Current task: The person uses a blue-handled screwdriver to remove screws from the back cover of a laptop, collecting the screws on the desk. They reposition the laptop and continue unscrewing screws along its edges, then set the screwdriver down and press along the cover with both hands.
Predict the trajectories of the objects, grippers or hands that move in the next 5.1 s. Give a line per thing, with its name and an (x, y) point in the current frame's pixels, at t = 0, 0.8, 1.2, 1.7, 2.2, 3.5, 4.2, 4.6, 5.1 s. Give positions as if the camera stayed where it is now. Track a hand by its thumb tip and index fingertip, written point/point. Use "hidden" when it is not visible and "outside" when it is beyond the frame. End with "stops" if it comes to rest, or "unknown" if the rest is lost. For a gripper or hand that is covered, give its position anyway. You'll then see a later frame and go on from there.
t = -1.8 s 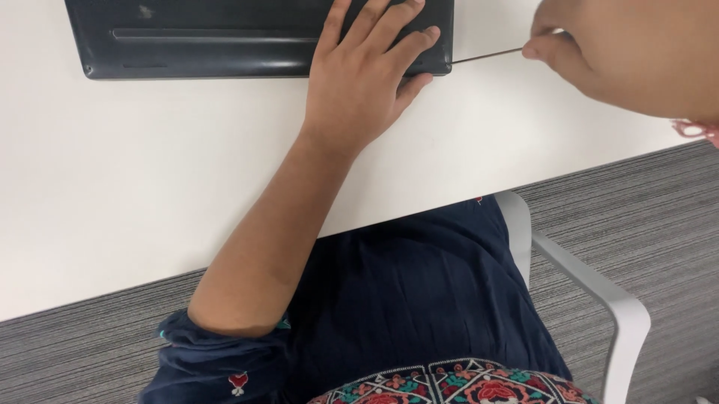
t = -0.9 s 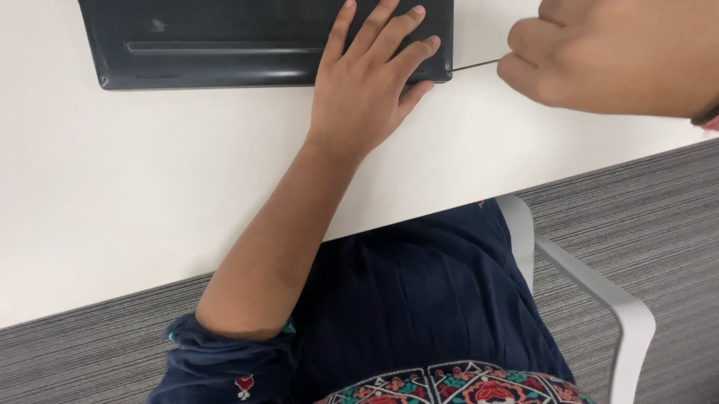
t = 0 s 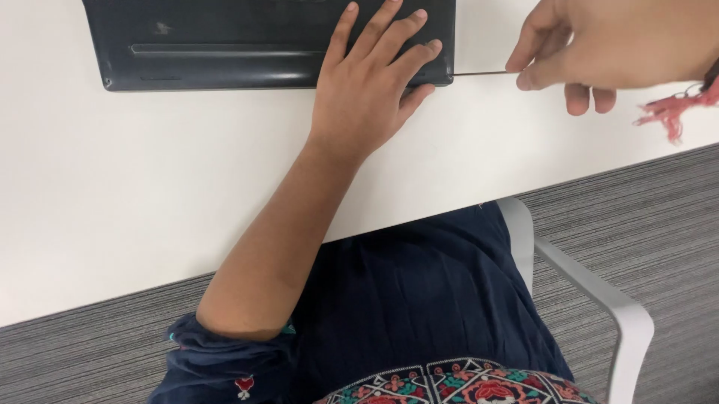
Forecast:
blue-handled screwdriver: (515, 73) (485, 70) (537, 73) (519, 37) (505, 10) (507, 40) (501, 41) stops
left hand: (431, 89)/(433, 48) (475, 91)/(495, 62) (491, 81)/(496, 74) (486, 62)/(483, 39) (496, 35)/(487, 27) (510, 58)/(498, 43) (504, 65)/(492, 45) (515, 69)/(505, 35) (521, 63)/(496, 47)
right hand: (534, 74)/(532, 53) (521, 80)/(546, 72) (519, 91)/(548, 58) (515, 48)/(510, 34) (622, 84)/(618, 67) (607, 43)/(622, 26) (497, 31)/(497, 45) (521, 35)/(538, 37) (510, 53)/(534, 30)

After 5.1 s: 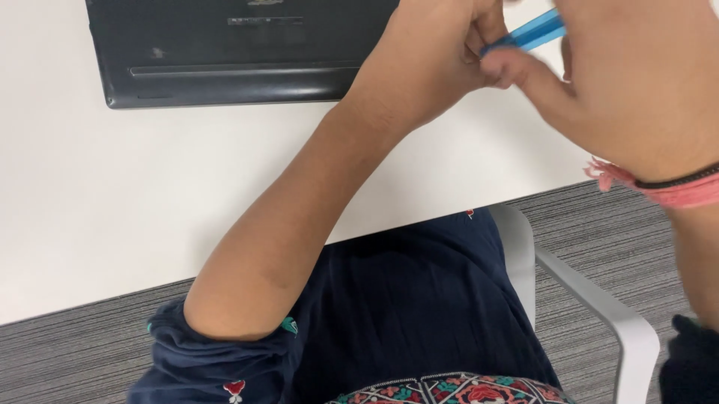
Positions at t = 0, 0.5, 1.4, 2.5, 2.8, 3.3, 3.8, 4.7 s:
blue-handled screwdriver: (492, 49) (486, 62) (481, 57) (485, 67) (479, 59) (478, 61) (476, 55) (471, 45)
left hand: (516, 71)/(492, 56) (495, 79)/(495, 61) (491, 72)/(487, 66) (513, 93)/(489, 59) (470, 75)/(477, 52) (502, 78)/(492, 45) (476, 69)/(479, 54) (487, 70)/(479, 40)
right hand: (503, 62)/(527, 40) (504, 68)/(510, 55) (512, 57)/(506, 52) (506, 59)/(533, 49) (507, 65)/(527, 55) (497, 60)/(526, 61) (478, 40)/(493, 39) (492, 64)/(525, 59)

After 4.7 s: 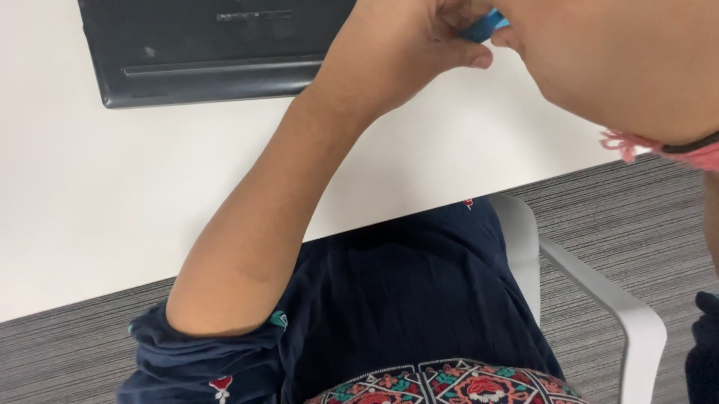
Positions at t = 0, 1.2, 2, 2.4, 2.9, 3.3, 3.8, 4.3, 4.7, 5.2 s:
blue-handled screwdriver: (470, 34) (515, 102) (406, 75) (410, 70) (457, 40) (452, 38) (449, 36) (444, 37) stops
left hand: (487, 60)/(478, 28) (405, 88)/(408, 44) (411, 94)/(409, 37) (410, 86)/(404, 38) (405, 80)/(401, 33) (408, 76)/(401, 28) (406, 80)/(402, 35) (422, 64)/(413, 61) (412, 53)/(403, 50) (420, 58)/(402, 45)
right hand: (492, 54)/(527, 47) (496, 118)/(503, 107) (429, 83)/(438, 65) (431, 76)/(438, 62) (443, 64)/(433, 73) (438, 68)/(430, 77) (438, 66)/(433, 74) (441, 74)/(422, 72) (438, 75)/(440, 80) (439, 79)/(421, 71)

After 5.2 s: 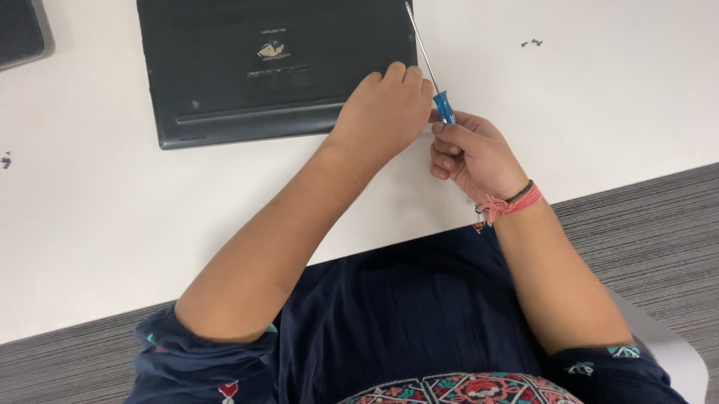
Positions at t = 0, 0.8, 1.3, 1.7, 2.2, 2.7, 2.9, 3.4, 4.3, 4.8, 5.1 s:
blue-handled screwdriver: (439, 97) (443, 100) (440, 102) (448, 99) (515, 154) (511, 146) (511, 130) (436, 133) (427, 139) (458, 107) (488, 120)
left hand: (422, 108)/(406, 99) (409, 120)/(410, 105) (392, 140)/(390, 129) (410, 136)/(419, 128) (412, 145)/(427, 133) (403, 142)/(428, 135) (402, 148)/(427, 137) (410, 150)/(437, 143) (410, 152)/(434, 150) (408, 157)/(434, 147) (409, 194)/(434, 181)
right hand: (438, 126)/(423, 120) (441, 127)/(433, 129) (446, 128)/(423, 128) (449, 128)/(427, 125) (525, 163)/(522, 161) (524, 151)/(518, 157) (492, 145)/(499, 148) (448, 136)/(453, 126) (443, 141)/(448, 125) (461, 124)/(469, 120) (488, 128)/(493, 129)

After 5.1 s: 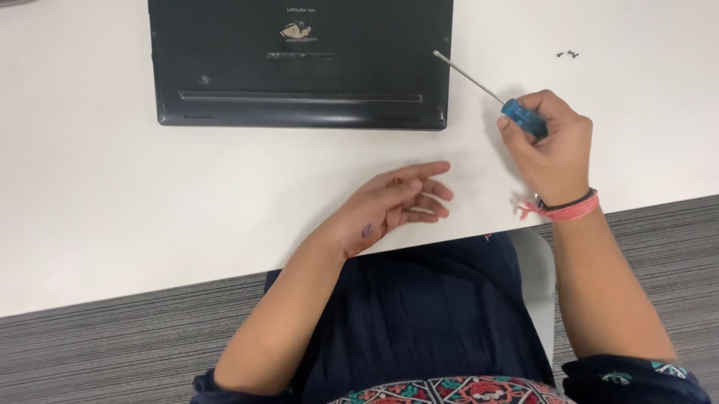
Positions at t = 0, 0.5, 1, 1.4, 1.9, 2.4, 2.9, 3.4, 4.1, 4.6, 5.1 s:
black laptop: (300, 52) (300, 52) (297, 22) (356, 24) (378, 34) (358, 31) (342, 12) outside outside outside outside
blue-handled screwdriver: (508, 107) (554, 60) (535, 46) (520, 35) (587, 85) (589, 32) (557, 59) (555, 50) hidden hidden outside
left hand: (420, 180)/(446, 168) (357, 115)/(277, 35) (303, 94)/(210, 8) (279, 31)/outside (355, 153)/(310, 88) (329, 162)/(309, 99) (270, 144)/(269, 57) (198, 58)/outside (293, 96)/(213, 33) (304, 134)/outside (238, 131)/(189, 69)
right hand: (507, 115)/(512, 116) (544, 77)/(521, 76) outside (483, 76)/(505, 48) (543, 105)/(551, 112) (549, 61)/(548, 67) (528, 112)/(534, 91) (536, 98)/(536, 89) outside unknown

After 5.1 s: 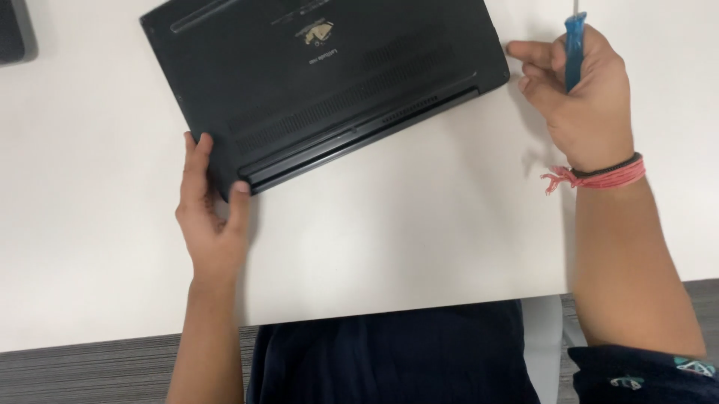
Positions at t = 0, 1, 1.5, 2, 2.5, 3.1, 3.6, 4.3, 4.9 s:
black laptop: (326, 67) (342, 63) (336, 55) (404, 36) (428, 45) (385, 72) (356, 77) (334, 97) (334, 97)
blue-handled screwdriver: (575, 19) (593, 26) (576, 28) hidden hidden (536, 45) (521, 45) (570, 158) (555, 146)
left hand: (251, 188)/(205, 136) (269, 175)/(202, 119) (258, 161)/(215, 113) (292, 173)/(283, 124) (364, 178)/(356, 115) (257, 101)/(236, 71) (351, 179)/(285, 110) (403, 187)/(429, 155) (405, 179)/(429, 153)
right hand: (531, 80)/(550, 71) (545, 88)/(572, 81) (539, 88)/(559, 73) unknown

